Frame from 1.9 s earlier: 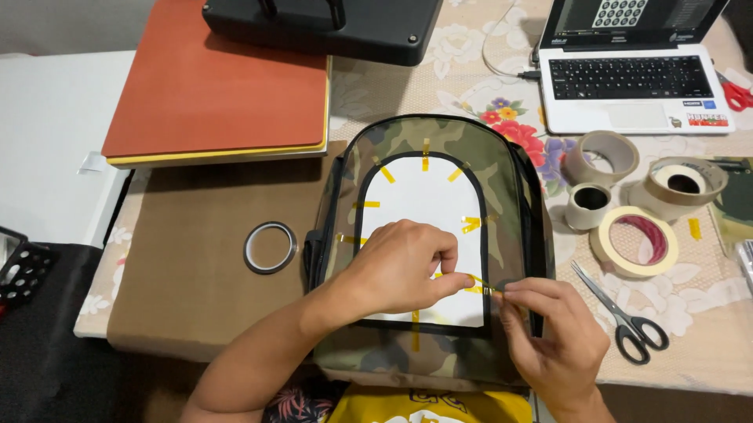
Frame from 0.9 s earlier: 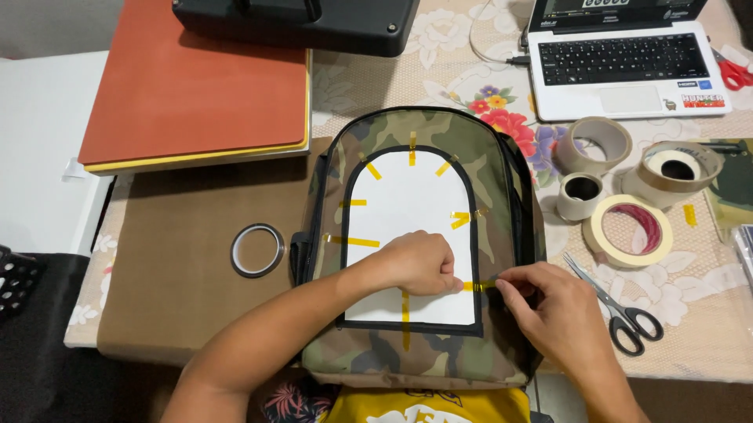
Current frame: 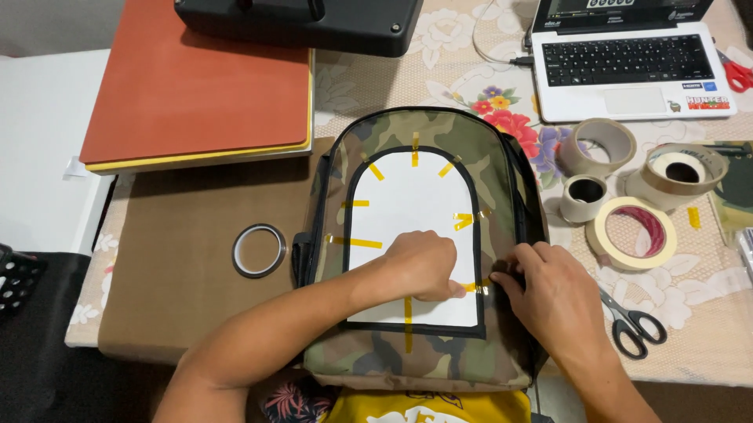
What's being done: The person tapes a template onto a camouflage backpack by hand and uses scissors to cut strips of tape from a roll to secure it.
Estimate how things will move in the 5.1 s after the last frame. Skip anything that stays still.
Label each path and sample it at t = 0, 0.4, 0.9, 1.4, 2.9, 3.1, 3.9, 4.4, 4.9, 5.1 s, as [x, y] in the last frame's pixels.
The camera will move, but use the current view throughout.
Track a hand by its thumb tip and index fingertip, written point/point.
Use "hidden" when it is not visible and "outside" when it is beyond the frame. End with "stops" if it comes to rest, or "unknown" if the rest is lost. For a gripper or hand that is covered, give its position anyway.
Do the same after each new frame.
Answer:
left hand: [466, 294]/[430, 285] [461, 294]/[428, 280] [459, 295]/[426, 281] [459, 297]/[424, 282] [450, 292]/[444, 302] [437, 298]/[442, 304] [435, 307]/[460, 290] stops
right hand: [498, 276]/[514, 271] [498, 310]/[486, 283] [485, 314]/[484, 283] [498, 309]/[510, 276] [509, 279]/[531, 246] [503, 286]/[524, 246] [516, 265]/[524, 274] [496, 274]/[518, 266] [520, 268]/[518, 251] [496, 282]/[514, 244]

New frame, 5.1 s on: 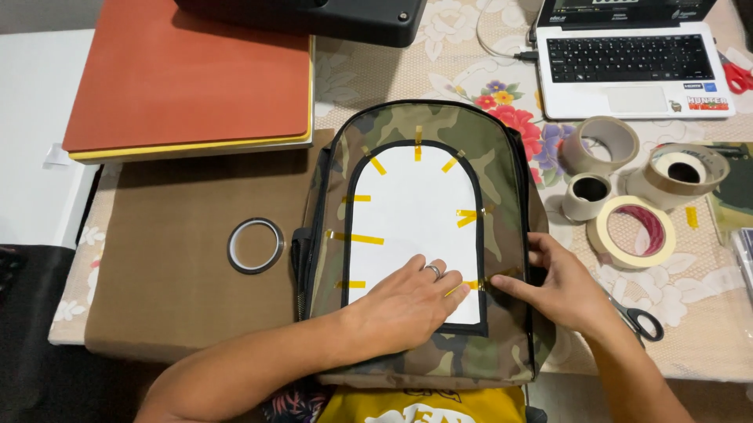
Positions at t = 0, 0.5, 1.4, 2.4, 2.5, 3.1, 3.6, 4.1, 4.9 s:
left hand: [441, 306]/[461, 288] [437, 306]/[465, 285] [438, 305]/[462, 285] [464, 285]/[471, 287] [465, 285]/[471, 286] [461, 286]/[468, 289] [432, 299]/[452, 288] [415, 305]/[442, 291] [461, 281]/[472, 285]
right hand: [497, 280]/[514, 242] [501, 266]/[506, 245] [487, 276]/[512, 241] [504, 271]/[505, 245] [507, 271]/[509, 246] [505, 271]/[510, 246] [489, 276]/[515, 256] [510, 268]/[520, 261] [495, 284]/[526, 238]

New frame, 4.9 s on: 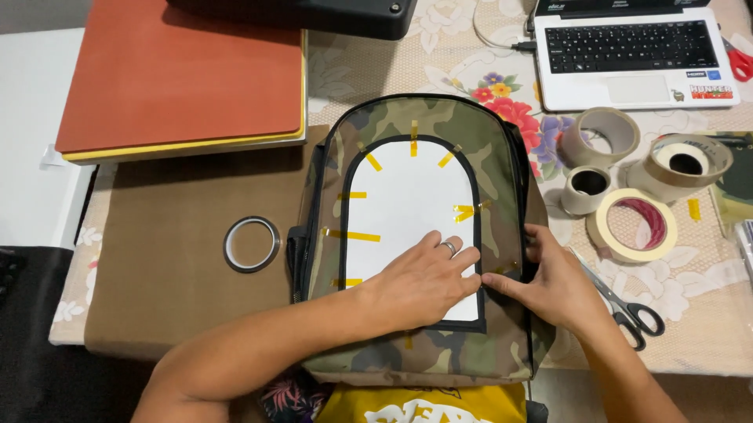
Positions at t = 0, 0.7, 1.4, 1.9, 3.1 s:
left hand: [457, 277]/[468, 282] [443, 275]/[452, 283] [437, 283]/[439, 289] [423, 302]/[429, 291] [415, 292]/[423, 298]
right hand: [492, 280]/[523, 233] [487, 286]/[522, 229] [484, 275]/[526, 233] [519, 265]/[525, 237] [482, 275]/[526, 228]

